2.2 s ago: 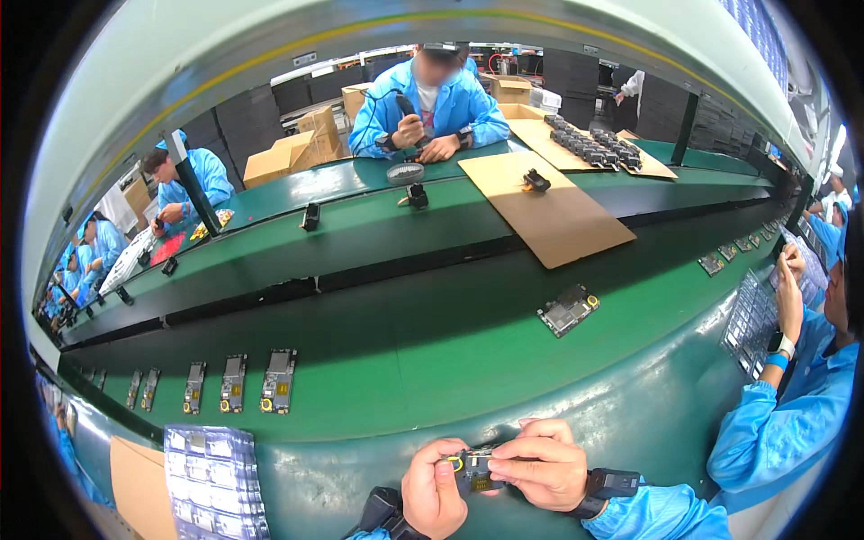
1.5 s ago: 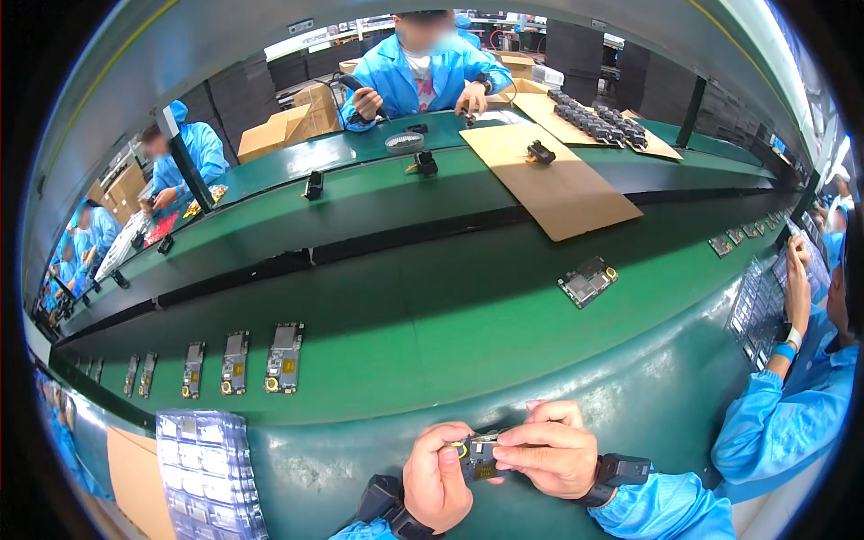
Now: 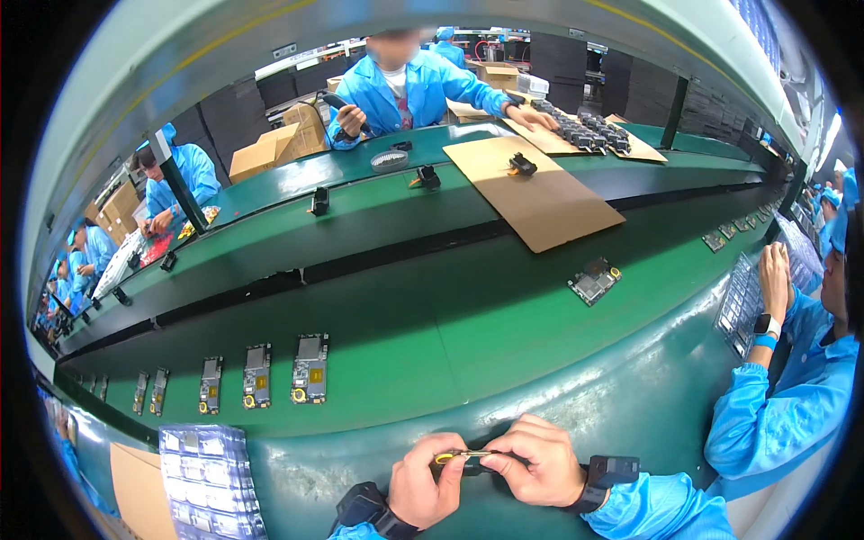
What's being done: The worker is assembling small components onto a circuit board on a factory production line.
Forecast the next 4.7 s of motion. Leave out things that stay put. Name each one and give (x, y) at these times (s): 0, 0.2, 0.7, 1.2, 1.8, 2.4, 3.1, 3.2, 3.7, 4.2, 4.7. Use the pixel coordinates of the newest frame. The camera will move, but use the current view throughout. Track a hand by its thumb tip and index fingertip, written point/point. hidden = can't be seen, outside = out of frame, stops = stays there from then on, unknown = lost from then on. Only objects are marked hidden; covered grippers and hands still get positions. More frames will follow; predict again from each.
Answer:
circuit board with yellow ring: (473, 460) (468, 467) (452, 513) (430, 525) (392, 534) (349, 399) stops
small metal shield cover: (475, 454) (471, 453) (460, 479) (455, 497) (428, 509) hidden hidden hidden hidden hidden hidden
left hand: (466, 455)/(451, 444) (463, 455)/(441, 422) (451, 467)/(454, 435) (437, 482)/(443, 456) (423, 494)/(419, 464) (350, 425)/(348, 398) (186, 400)/(183, 399) (164, 412)/(164, 409) (182, 430)/(168, 421) (310, 417)/(311, 405) (317, 391)/(287, 379)
right hand: (484, 464)/(486, 449) (471, 461)/(478, 448) (469, 481)/(467, 487) (462, 486)/(461, 495) (439, 504)/(443, 509) (436, 410)/(422, 400) (404, 468)/(399, 457) (407, 467)/(402, 456) (398, 476)/(396, 461) (385, 491)/(380, 470) (398, 480)/(399, 468)

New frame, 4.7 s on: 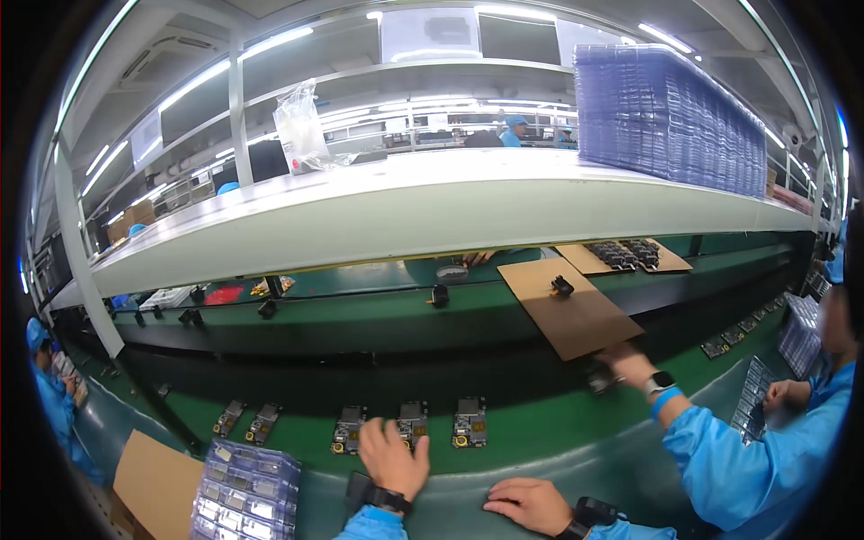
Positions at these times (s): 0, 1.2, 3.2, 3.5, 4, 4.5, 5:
circuit board with yellow ring: (412, 423) (488, 496) (482, 499) (483, 500) (485, 495) stops
small metal shield cover: hidden (492, 490) (486, 506) stops
left hand: (424, 443)/(396, 431) (464, 495)/(475, 484) (475, 502)/(475, 492) (476, 505)/(475, 494) stops

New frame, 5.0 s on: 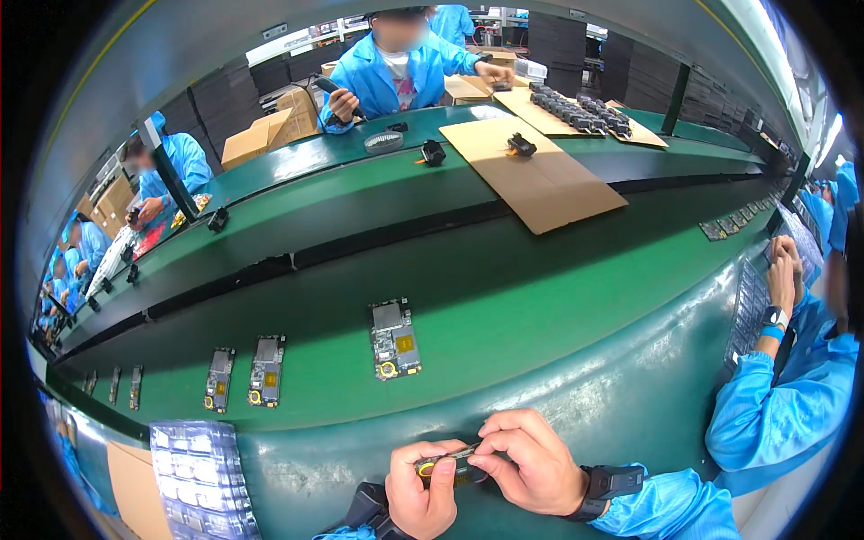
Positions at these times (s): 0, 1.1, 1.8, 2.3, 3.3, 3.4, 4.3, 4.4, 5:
circuit board with yellow ring: (456, 466) outside (219, 471) outside stops
circuit board with yellow ring: (266, 371) (266, 371) (266, 371) (266, 371) (266, 371) (266, 371) (266, 371) (266, 371) (267, 405)
small metal shield cover: (462, 452) (482, 477) hidden hidden hidden hidden hidden hidden hidden
small metal shield cover: hidden hidden hidden hidden hidden hidden (378, 325) (396, 311) (347, 341)
left hand: (451, 460)/(437, 445) (471, 462)/(472, 441) (299, 385)/(273, 365) (286, 388)/(273, 375) (193, 452)/(178, 440) (187, 448)/(176, 438) (346, 380)/(312, 361) (367, 378)/(321, 358) (287, 362)/(278, 350)
right hand: (475, 461)/(484, 449) (492, 480)/(525, 480) (366, 358)/(362, 361) (349, 393)/(352, 399) (335, 409)/(338, 407) (336, 408)/(339, 405) (382, 346)/(384, 331) (397, 331)/(399, 317) (369, 357)/(362, 338)

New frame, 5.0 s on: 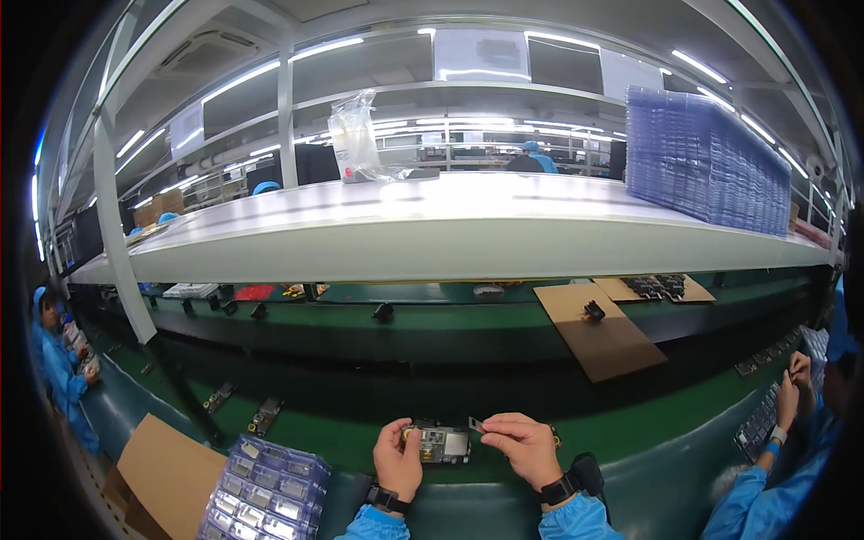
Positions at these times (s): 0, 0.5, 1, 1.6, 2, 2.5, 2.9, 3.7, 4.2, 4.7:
circuit board with yellow ring: (437, 444) (457, 456) (446, 460) (443, 462) (451, 462) (462, 465) (473, 463) (492, 451) (491, 500) (416, 433)
small metal shield cover: (477, 425) (459, 456) (458, 457) (460, 460) (462, 465) (462, 472) (465, 466) (479, 455) (479, 493) hidden
left hand: (419, 432)/(412, 423) (428, 454)/(431, 435) (430, 453)/(434, 433) (426, 455)/(431, 436) (448, 465)/(432, 441) (450, 473)/(429, 449) (457, 477)/(439, 458) (460, 457)/(457, 443) (477, 503)/(474, 492) (422, 447)/(397, 435)
right hand: (488, 437)/(487, 425) (479, 469)/(472, 457) (474, 472)/(473, 460) (477, 474)/(473, 461) (480, 475)/(476, 465) (475, 487)/(474, 475) (474, 475)/(476, 449) (470, 469)/(477, 459) (486, 501)/(490, 489) (457, 477)/(458, 455)

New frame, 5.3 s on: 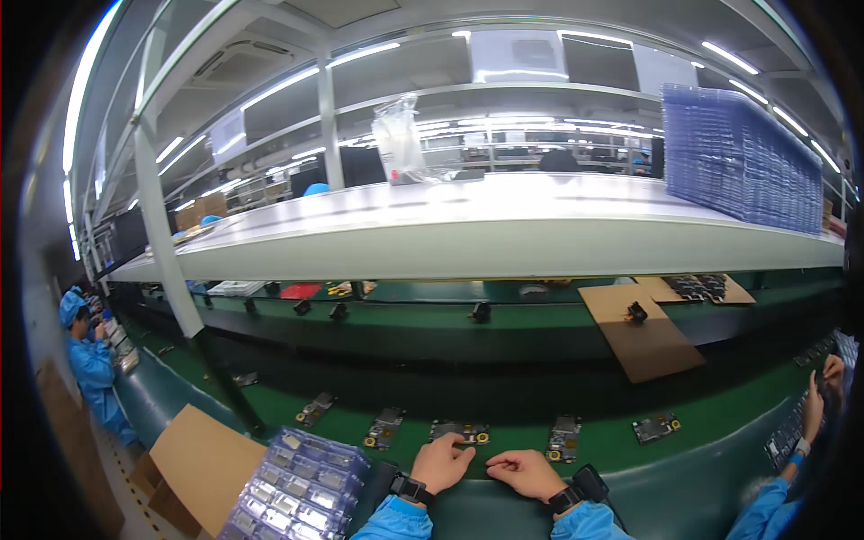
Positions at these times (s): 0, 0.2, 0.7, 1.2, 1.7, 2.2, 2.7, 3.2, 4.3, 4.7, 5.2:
circuit board with yellow ring: (459, 432) (502, 437) stops
circuit board with yellow ring: (315, 409) (315, 409) (315, 409) (315, 409) (315, 409) (315, 409) (315, 409) (315, 409) (315, 409) (315, 409) (415, 425)
small metal shield cover: hidden hidden hidden hidden hidden hidden hidden hidden (482, 458) (481, 459) (498, 437)
left hand: (468, 450)/(459, 438) (401, 424)/(390, 414) (321, 438)/(295, 431) (319, 436)/(298, 429) (308, 434)/(287, 419) (315, 430)/(314, 421) (372, 443)/(362, 433) (387, 454)/(370, 444) (472, 453)/(475, 449) (474, 452)/(476, 449) (414, 439)/(399, 422)
right hand: (490, 472)/(488, 465) (496, 470)/(495, 463) (485, 470)/(482, 463) (485, 471)/(483, 464) (484, 472)/(483, 464) (483, 472)/(480, 464) (488, 472)/(486, 464) (486, 472)/(484, 464) (487, 460)/(487, 446) (491, 463)/(490, 454) (507, 443)/(509, 439)

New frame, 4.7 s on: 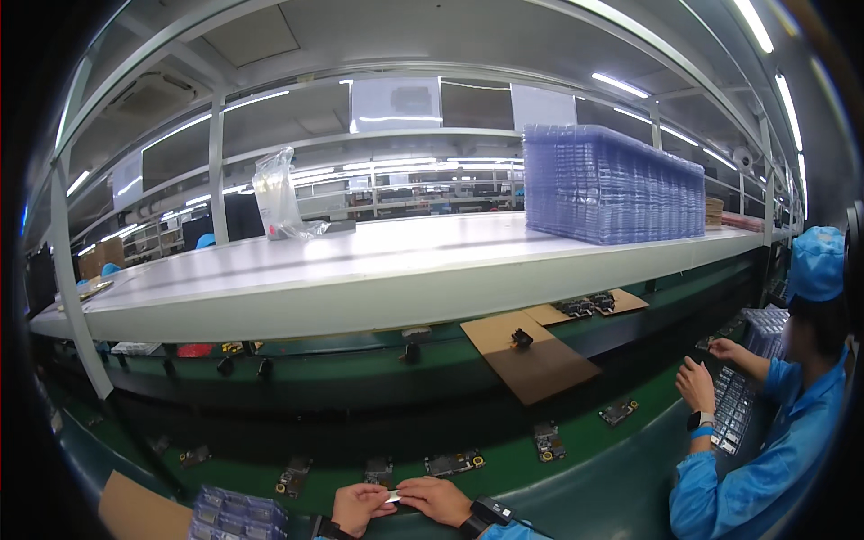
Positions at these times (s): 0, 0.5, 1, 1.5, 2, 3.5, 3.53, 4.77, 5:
circuit board with yellow ring: (293, 475) (302, 470) (315, 468) (445, 495) (450, 518) (449, 520) (451, 519) (465, 517) (463, 506)
small metal shield cover: (393, 497) (402, 474) (455, 498) (458, 489) (459, 522) (459, 527) (460, 527) (466, 523) (463, 517)
left hand: (384, 491)/(386, 488) (325, 486)/(306, 472) (322, 488)/(298, 471) (414, 492)/(414, 476) (435, 539)/(440, 501) (450, 528)/(446, 512) (449, 528)/(445, 513) (462, 532)/(457, 520) (451, 525)/(444, 514)
right hand: (403, 499)/(400, 491) (413, 478)/(414, 475) (465, 503)/(466, 497) (476, 502)/(476, 491) (481, 533)/(477, 524) (485, 535)/(478, 528) (485, 536)/(478, 528) (484, 527)/(483, 512) (486, 523)/(489, 510)

